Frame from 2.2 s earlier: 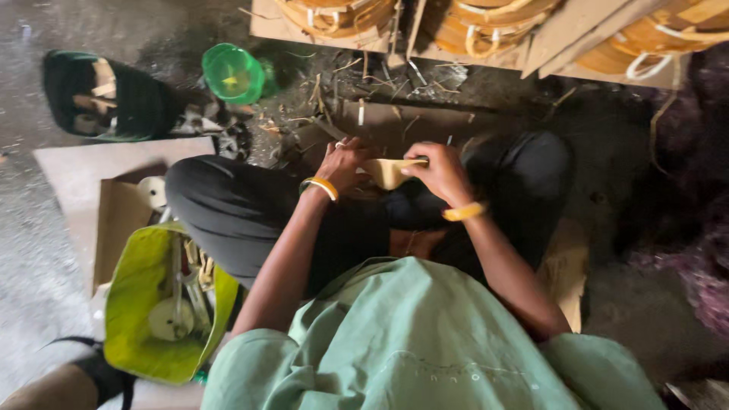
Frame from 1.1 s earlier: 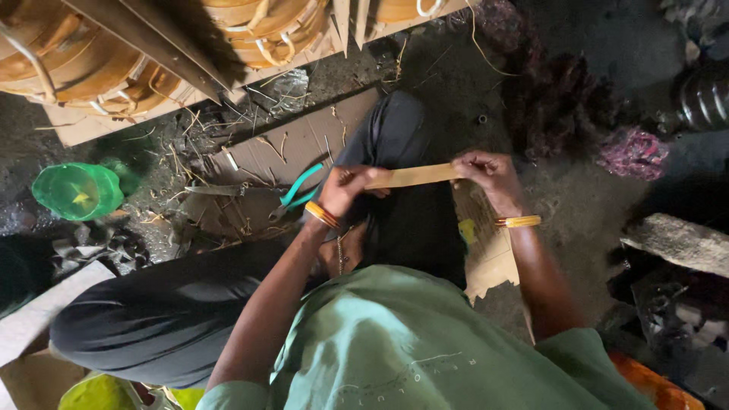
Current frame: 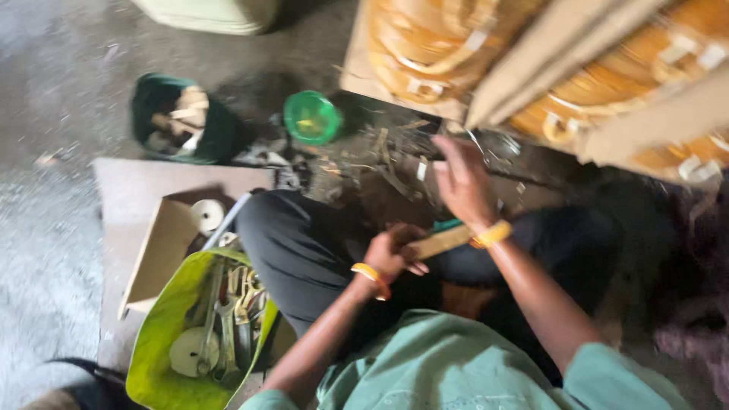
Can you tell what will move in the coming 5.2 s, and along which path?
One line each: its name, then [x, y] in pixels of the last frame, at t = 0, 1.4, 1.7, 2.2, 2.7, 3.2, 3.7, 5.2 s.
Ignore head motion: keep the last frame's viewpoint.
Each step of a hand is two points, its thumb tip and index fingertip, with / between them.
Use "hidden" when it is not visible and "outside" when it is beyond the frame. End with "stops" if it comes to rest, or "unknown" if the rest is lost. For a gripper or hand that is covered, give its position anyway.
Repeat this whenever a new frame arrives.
tan paper strip: [439, 243] [480, 241] [525, 258] [594, 250] [655, 250] [640, 228] [610, 209] [659, 172]
left hand: [412, 249]/[423, 232] [477, 201]/[482, 191] [538, 216]/[543, 206] [612, 222]/[615, 199] [651, 177]/[667, 160] [677, 171]/[691, 166] [687, 169]/[695, 158] [645, 181]/[679, 175]
right hand: [440, 167]/[437, 143] [538, 234]/[520, 204] [579, 239]/[567, 220] [630, 225]/[623, 217] [689, 230]/[684, 228] [654, 202]/[652, 196] [630, 182]/[632, 167] [651, 179]/[643, 171]

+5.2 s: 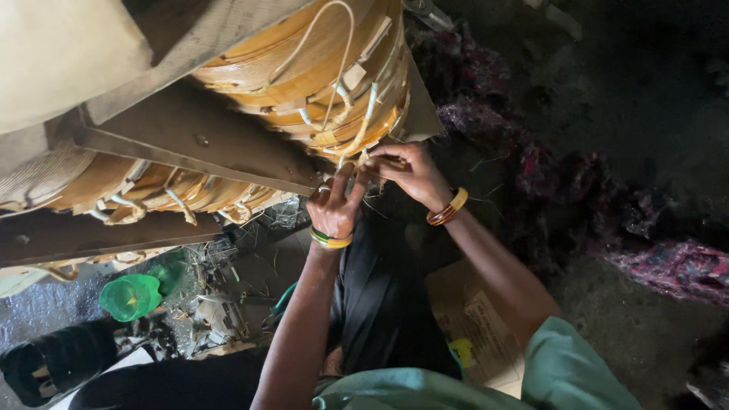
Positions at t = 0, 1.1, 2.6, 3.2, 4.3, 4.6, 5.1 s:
tan paper strip: [367, 163] [382, 172] [354, 150] [369, 139] [375, 165] [343, 183] [396, 193]
left hand: [355, 184]/[365, 167] [376, 177]/[365, 156] [360, 153]/[361, 150] [363, 161]/[361, 152] [373, 166]/[377, 168] [358, 182]/[381, 190] [392, 169]/[381, 173]
right hand: [376, 166]/[369, 161] [378, 165]/[386, 166] [389, 163]/[368, 154] [382, 168]/[369, 156] [382, 156]/[367, 158] [378, 155]/[362, 156] [378, 157]/[360, 157]

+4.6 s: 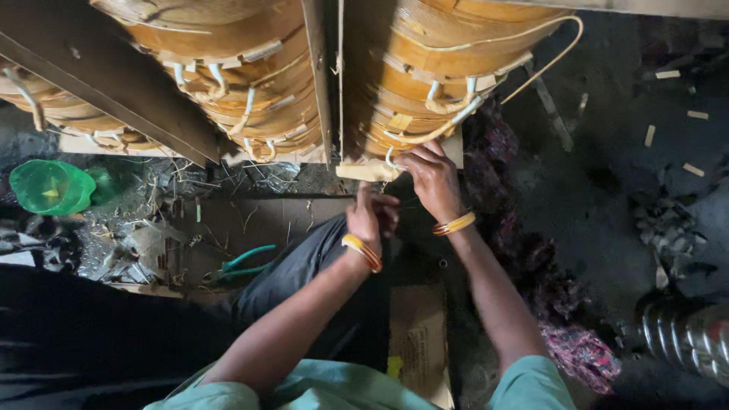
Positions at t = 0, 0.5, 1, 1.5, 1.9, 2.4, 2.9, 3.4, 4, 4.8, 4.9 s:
tan paper strip: [368, 172] [404, 203] [411, 200] [390, 158] [420, 155] [394, 175] [390, 183] [392, 159] [389, 160] [385, 177] [391, 170]
left hand: [373, 179]/[389, 195] [406, 182]/[394, 181] [406, 172]/[408, 176] [394, 152]/[391, 149] [394, 157]/[388, 152] [394, 177]/[386, 168] [385, 159]/[392, 167] [396, 153]/[392, 152] [383, 171]/[390, 149] [382, 153]/[389, 162] [381, 155]/[388, 156]
right hand: [409, 163]/[398, 158] [409, 165]/[396, 157] [424, 177]/[407, 158] [400, 157]/[407, 156] [411, 181]/[400, 149] [401, 168]/[390, 165] [409, 178]/[400, 156] [405, 174]/[412, 157] [388, 166]/[389, 160] [397, 176]/[401, 159] [397, 173]/[399, 169]

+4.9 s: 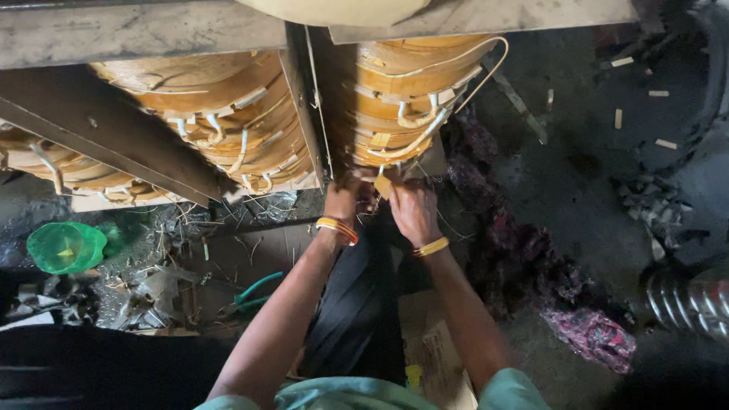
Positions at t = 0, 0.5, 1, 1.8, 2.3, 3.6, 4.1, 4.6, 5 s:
tan paper strip: [383, 184] [389, 171] [378, 176] [369, 179] [378, 175] [384, 175] hidden hidden hidden
left hand: [371, 172]/[378, 173] [384, 167]/[377, 165] [372, 174]/[373, 163] [375, 172]/[372, 165] [359, 161]/[371, 165] [393, 168]/[392, 163] [391, 146]/[390, 150] [322, 121]/[326, 123] [283, 132]/[288, 131]
right hand: [388, 187]/[390, 183] [387, 190]/[395, 172] [377, 176]/[368, 181] [386, 194]/[386, 176] [378, 185]/[383, 187] [396, 193]/[388, 177] [223, 278]/[202, 263] [61, 260]/[4, 251] [40, 271]/outside

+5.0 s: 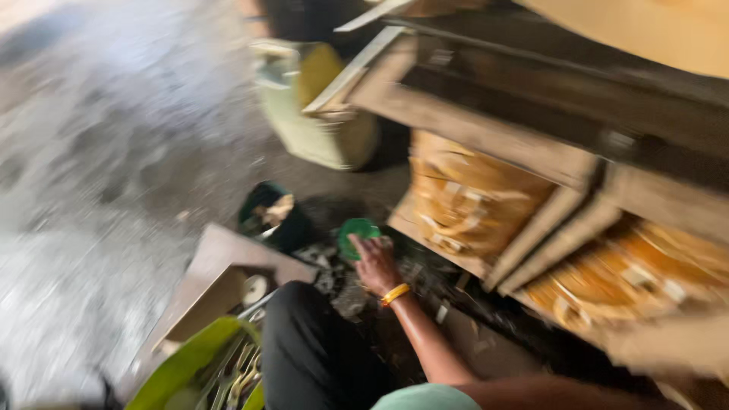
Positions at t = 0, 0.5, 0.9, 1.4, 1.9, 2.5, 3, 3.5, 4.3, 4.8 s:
left hand: [652, 305]/[652, 304] [726, 408]/[724, 404] [671, 359]/[686, 368] [642, 378]/[662, 356] outside outside outside outside outside outside
right hand: [355, 257]/[346, 231] outside outside outside outside outside outside outside outside outside

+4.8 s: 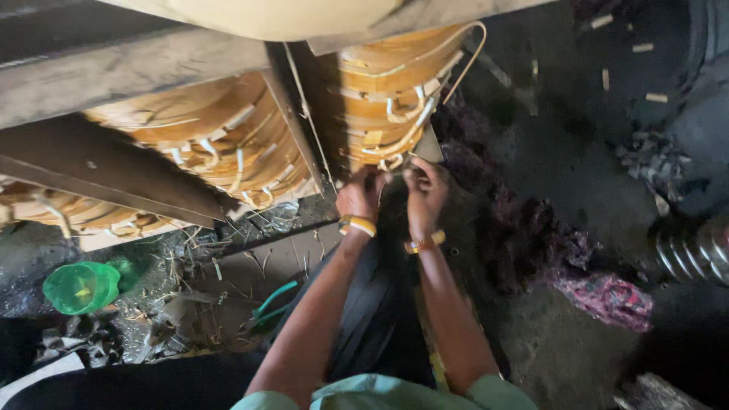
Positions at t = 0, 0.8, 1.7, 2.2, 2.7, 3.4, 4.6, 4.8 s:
left hand: [387, 175]/[375, 172] [304, 263]/[307, 252] [136, 164]/[123, 155] [96, 184]/[107, 178] [149, 176]/[140, 171] [192, 198]/[184, 201] [241, 207]/[250, 198] [238, 197]/[249, 189]
right hand: [406, 166]/[412, 156] [411, 124]/[438, 125] [106, 159]/[124, 154] [32, 190]/[68, 191] [96, 163]/[126, 161] [167, 207]/[195, 210] [232, 203]/[240, 192] [235, 202]/[236, 202]

